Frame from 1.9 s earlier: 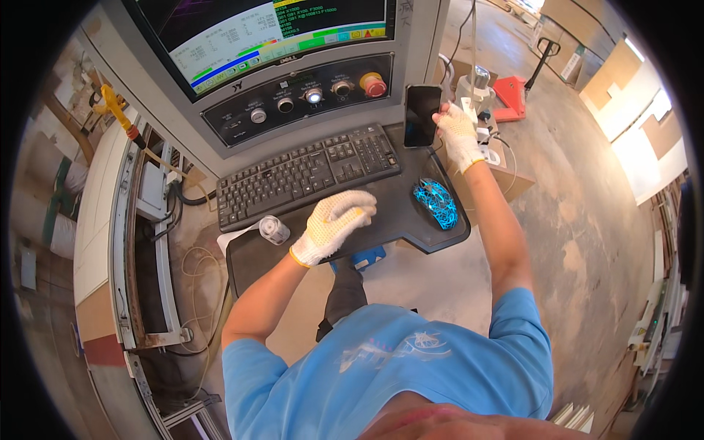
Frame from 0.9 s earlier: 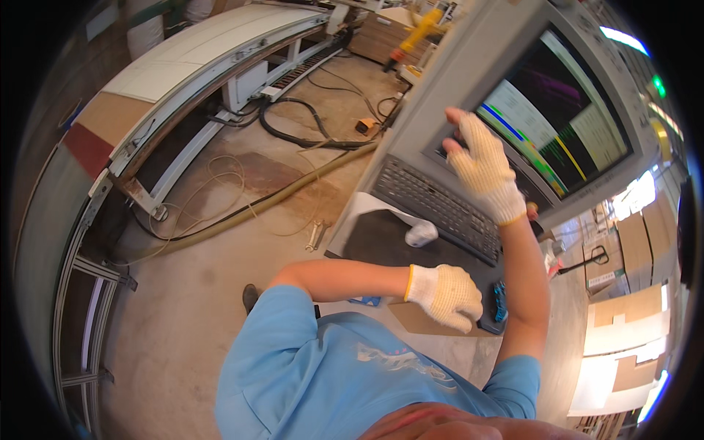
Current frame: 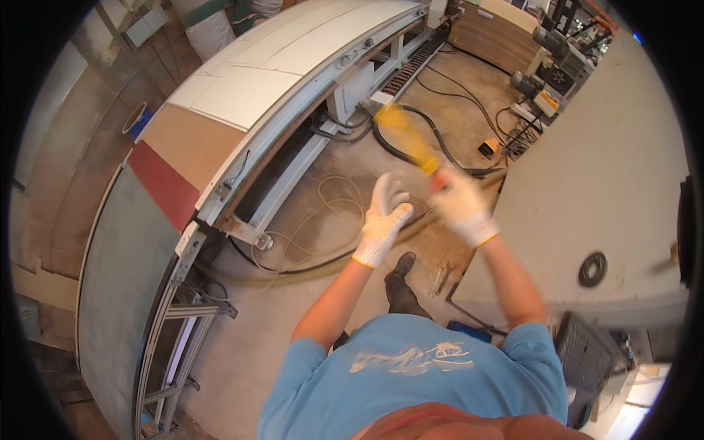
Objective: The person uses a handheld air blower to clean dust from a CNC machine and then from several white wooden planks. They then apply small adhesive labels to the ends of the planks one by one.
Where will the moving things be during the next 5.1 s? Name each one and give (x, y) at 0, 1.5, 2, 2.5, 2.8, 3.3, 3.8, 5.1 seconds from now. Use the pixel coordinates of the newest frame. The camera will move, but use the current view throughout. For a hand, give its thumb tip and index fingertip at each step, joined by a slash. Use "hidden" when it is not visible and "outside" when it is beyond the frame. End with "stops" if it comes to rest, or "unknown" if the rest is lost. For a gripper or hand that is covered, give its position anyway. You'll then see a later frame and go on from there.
yellow air blow gun with hose: (409, 139) (405, 83) (452, 61) (486, 48) (486, 53) (481, 41) (480, 34) (446, 0)
left hand: (404, 202)/(390, 177) (410, 85)/(405, 87) (454, 63)/(448, 65) (487, 44)/(485, 48) (488, 35)/(488, 38) (479, 30)/(479, 32) (462, 38)/(457, 39) (482, 43)/(482, 47)
right hand: (433, 191)/(434, 185) (534, 83)/(540, 86) (527, 78)/(529, 83) (488, 52)/(485, 53) (484, 50)/(483, 53) (477, 41)/(477, 42) (481, 36)/(483, 37) (444, 3)/(443, 4)

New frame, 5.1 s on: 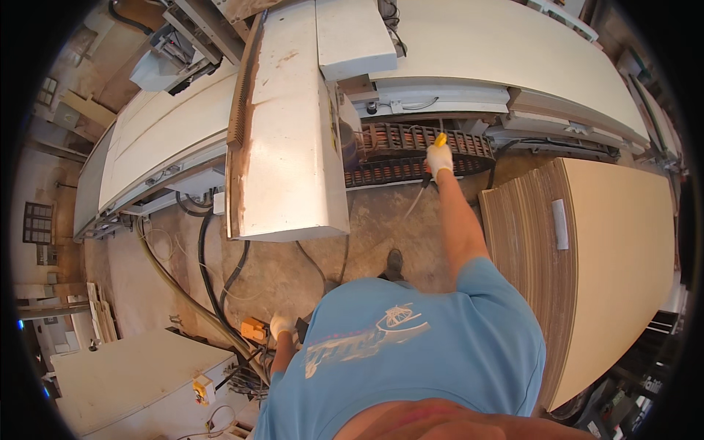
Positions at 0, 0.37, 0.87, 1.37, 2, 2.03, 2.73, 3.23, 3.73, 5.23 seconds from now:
yellow air blow gun with hose: (440, 143) (483, 153) hidden hidden (416, 97) (421, 95) (413, 82) (389, 74) (329, 79) (316, 75)
left hand: (289, 311)/(284, 311) (261, 370)/(254, 376) (185, 393)/(184, 403) (178, 361)/(180, 366) (275, 241)/(271, 242) (269, 250)/(265, 251) (214, 190)/(194, 193) (218, 174)/(208, 176) (211, 170)/(205, 172) (209, 151)/(202, 162)
right hand: (429, 148)/(429, 148) (473, 154)/(473, 161) (263, 217)/(266, 221) (278, 178)/(280, 181) (404, 96)/(402, 99) (407, 94)/(406, 97) (402, 81)/(399, 85) (383, 74)/(382, 77) (326, 81)/(325, 83) (309, 81)/(308, 81)

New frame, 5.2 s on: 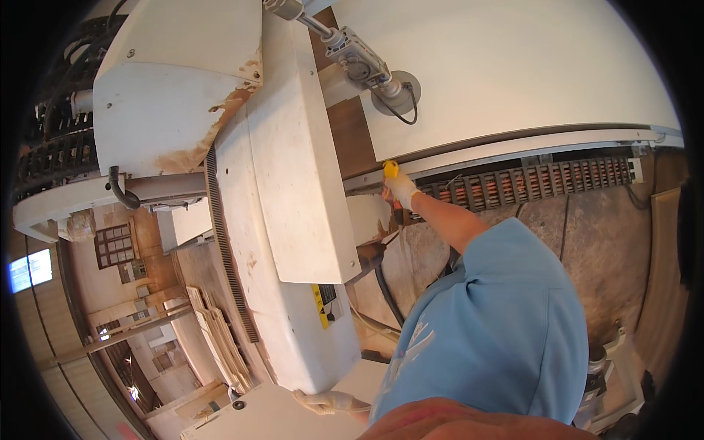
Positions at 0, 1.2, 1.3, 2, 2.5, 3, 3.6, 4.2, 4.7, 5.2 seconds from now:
yellow air blow gun with hose: (391, 170) (396, 185) (394, 195) (403, 189) (417, 182) (410, 187) (400, 177) (407, 173) (412, 173) (414, 155)
left hand: (300, 401)/(295, 392) (301, 417)/(295, 407) (302, 421)/(295, 412) (303, 416)/(295, 407) (313, 412)/(306, 403) (309, 413)/(303, 403) (304, 410)/(297, 400) (308, 407)/(299, 398) (320, 400)/(309, 395) (313, 372)/(301, 375)
right hand: (384, 183)/(382, 183) (385, 187)/(385, 190) (379, 194)/(375, 195) (394, 189)/(393, 192) (409, 191)/(407, 191) (400, 194)/(398, 195) (391, 178)/(389, 179) (398, 177)/(397, 176) (402, 179)/(401, 178) (405, 159)/(405, 157)

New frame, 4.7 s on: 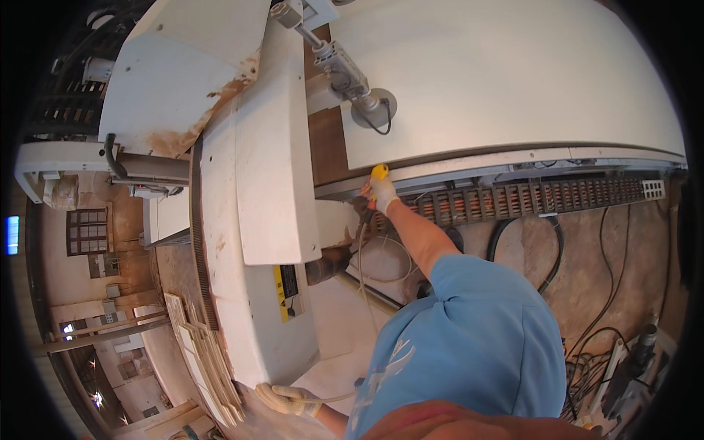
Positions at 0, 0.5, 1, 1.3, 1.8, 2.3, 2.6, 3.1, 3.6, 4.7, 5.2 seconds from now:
yellow air blow gun with hose: (378, 174) (382, 157) (383, 160) (380, 162) (360, 167) (349, 117) (350, 133) (426, 208) (660, 245) hidden hidden
left hand: (273, 387)/(262, 383) (267, 357)/(255, 361) (270, 357)/(255, 361) (268, 351)/(253, 357) (273, 360)/(258, 367) (274, 357)/(260, 363) (279, 370)/(265, 374) (284, 390)/(273, 392) (458, 338)/(450, 336) (655, 180)/(654, 179) unknown
right hand: (369, 179)/(367, 178) (373, 160)/(372, 158) (375, 165)/(374, 163) (371, 168)/(370, 167) (353, 174)/(354, 175) (345, 123)/(353, 123) (350, 140)/(354, 141) (422, 218)/(425, 219) (652, 242)/(652, 244) unknown

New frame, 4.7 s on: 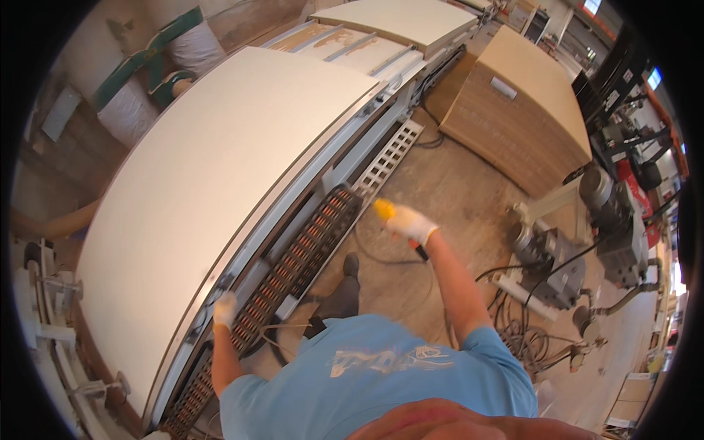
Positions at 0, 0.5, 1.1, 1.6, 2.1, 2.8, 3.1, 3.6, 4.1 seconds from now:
yellow air blow gun with hose: (386, 211) (465, 131) (467, 49) (450, 43) (409, 55) (360, 86) (354, 90) (353, 85) (363, 79)
left hand: (232, 301)/(233, 300) (410, 101)/(412, 107) (449, 80)/(452, 87) (449, 63)/(450, 69) (419, 54)/(418, 58) (359, 84)/(362, 84) (354, 89)/(358, 89) (353, 84)/(358, 84) (365, 75)/(371, 78)
right hand: (386, 227)/(385, 225) (461, 135)/(458, 137) (463, 49)/(463, 50) (447, 39)/(446, 44) (414, 53)/(409, 58) (332, 63)/(331, 64) (318, 71)/(318, 72) (324, 68)/(322, 69) (332, 66)/(330, 67)

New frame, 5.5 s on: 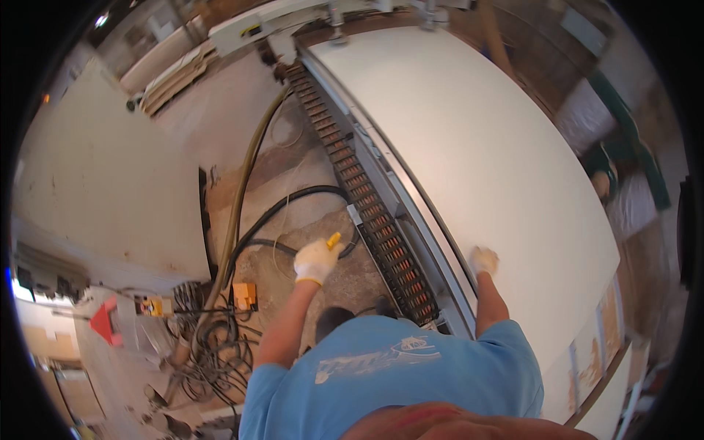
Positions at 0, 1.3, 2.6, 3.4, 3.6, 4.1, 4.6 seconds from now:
yellow air blow gun with hose: (332, 242) (212, 77) (254, 10) outside outside outside outside
left hand: (342, 246)/(326, 251) (214, 75)/(212, 82) (227, 25)/(227, 27) (251, 2)/(251, 3) (263, 1)/(263, 2) outside outside
right hand: (475, 248)/(484, 252) (260, 67)/(262, 70) (253, 10)/(253, 10) outside outside outside outside

